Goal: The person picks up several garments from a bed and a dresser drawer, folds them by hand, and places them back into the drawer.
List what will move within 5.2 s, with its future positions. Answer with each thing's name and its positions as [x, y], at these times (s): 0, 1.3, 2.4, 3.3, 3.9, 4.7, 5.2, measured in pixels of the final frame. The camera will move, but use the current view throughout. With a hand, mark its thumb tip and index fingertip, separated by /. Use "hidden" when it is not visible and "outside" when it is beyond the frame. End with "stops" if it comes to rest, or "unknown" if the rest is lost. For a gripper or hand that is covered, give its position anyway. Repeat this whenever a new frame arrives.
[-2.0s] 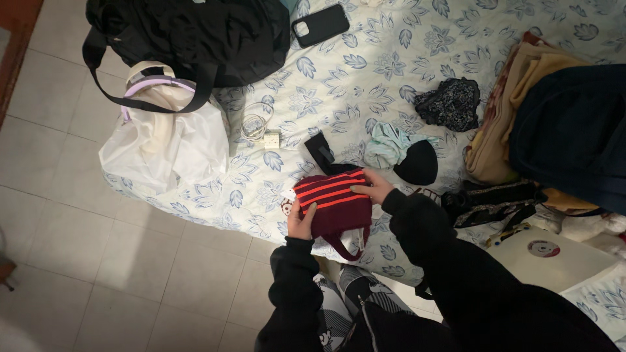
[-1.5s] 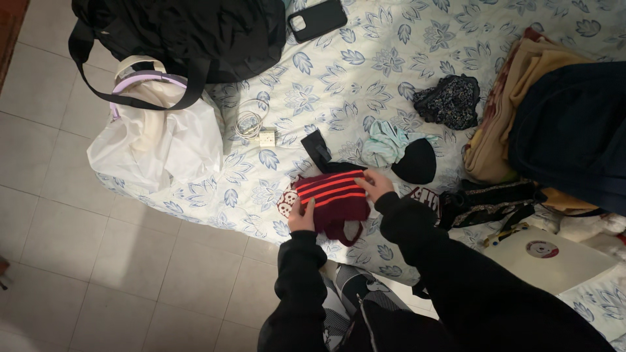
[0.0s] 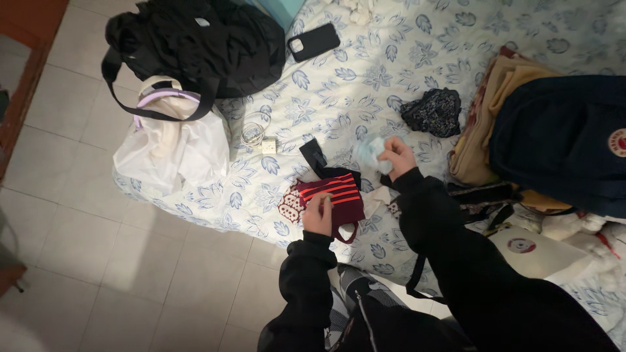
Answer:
maroon underwear with orange stripes: [334, 201] outside stops
light mint striped underwear: [373, 154] [335, 253] [319, 254] [318, 215] [329, 228] [355, 243] [309, 260]
left hand: [327, 198]/[329, 195] [300, 280]/[293, 280] [279, 297]/[269, 287] [259, 281]/[249, 277] [271, 298]/[260, 296] [338, 274]/[339, 252] [283, 279]/[312, 248]
right hand: [380, 156]/[389, 152] [375, 224]/[373, 212] [371, 269]/[374, 251] [384, 208]/[383, 188] [390, 196]/[399, 184] [344, 222]/[336, 224] [351, 242]/[338, 232]

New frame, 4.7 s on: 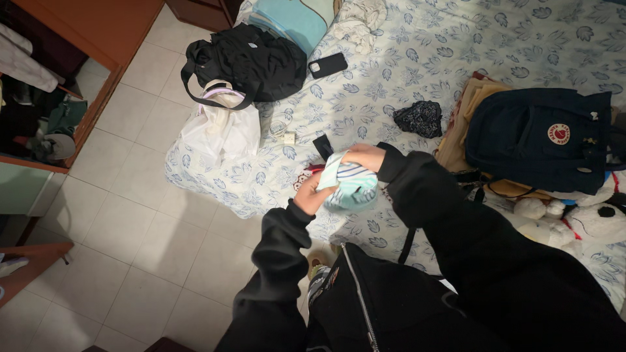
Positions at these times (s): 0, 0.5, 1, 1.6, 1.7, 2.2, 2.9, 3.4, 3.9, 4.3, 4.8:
light mint striped underwear: [349, 182] [315, 176] [314, 190] [321, 169] [318, 180] [326, 196] [321, 183] [321, 189] [319, 178] [330, 173] [293, 181]
left hand: [335, 189]/[337, 179] [297, 168]/[317, 158] [282, 174]/[287, 175] [333, 193]/[342, 190] [334, 188]/[335, 178] [314, 199]/[288, 198] [296, 186]/[298, 201] [292, 184]/[300, 183] [288, 194]/[287, 185] [280, 193]/[278, 179] [312, 189]/[318, 159]
right hand: [341, 157]/[336, 164] [346, 181]/[337, 174] [348, 164]/[351, 176] [329, 175]/[311, 176] [328, 185]/[310, 188] [358, 200]/[332, 206] [336, 173]/[331, 172] [325, 181]/[315, 176] [350, 150]/[347, 147] [358, 143]/[356, 140] [322, 195]/[319, 171]

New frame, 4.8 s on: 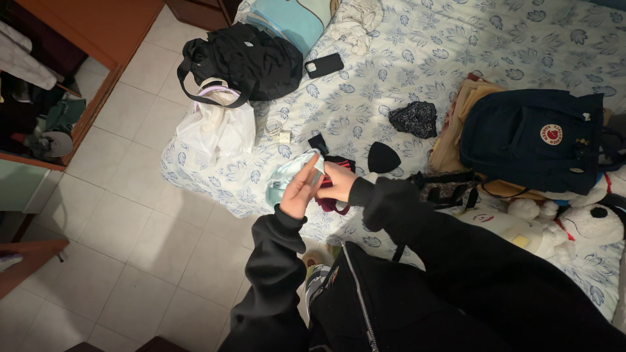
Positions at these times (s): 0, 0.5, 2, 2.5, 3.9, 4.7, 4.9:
light mint striped underwear: [289, 180] [330, 190] [323, 166] [321, 183] [327, 182] [301, 172] [325, 172]
left hand: [307, 188]/[313, 157] [307, 183]/[302, 166] [298, 190]/[310, 161] [292, 181]/[298, 162] [301, 187]/[319, 185] [269, 185]/[273, 181] [273, 182]/[276, 182]
right hand: [318, 194]/[314, 170] [326, 173]/[314, 181] [347, 151]/[348, 138] [321, 165]/[314, 179] [342, 151]/[333, 139] [327, 176]/[313, 136] [324, 170]/[316, 130]

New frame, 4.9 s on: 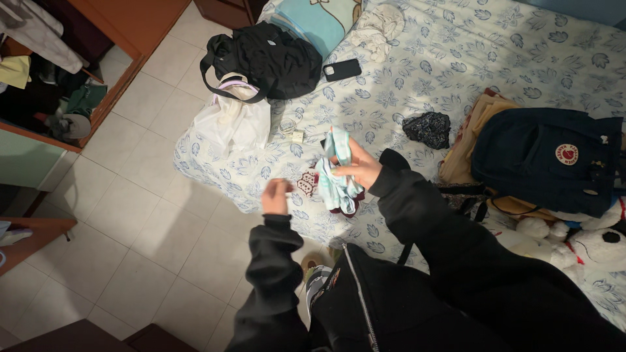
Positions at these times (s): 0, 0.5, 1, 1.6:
light mint striped underwear: [337, 176] [328, 165] [336, 173] [349, 174]
left hand: [284, 182]/[287, 182] [315, 183]/[317, 174] [271, 186]/[277, 195] [279, 189]/[282, 199]
right hand: [338, 174]/[332, 134] [347, 154]/[338, 131] [393, 128]/[384, 130] [421, 127]/[415, 130]

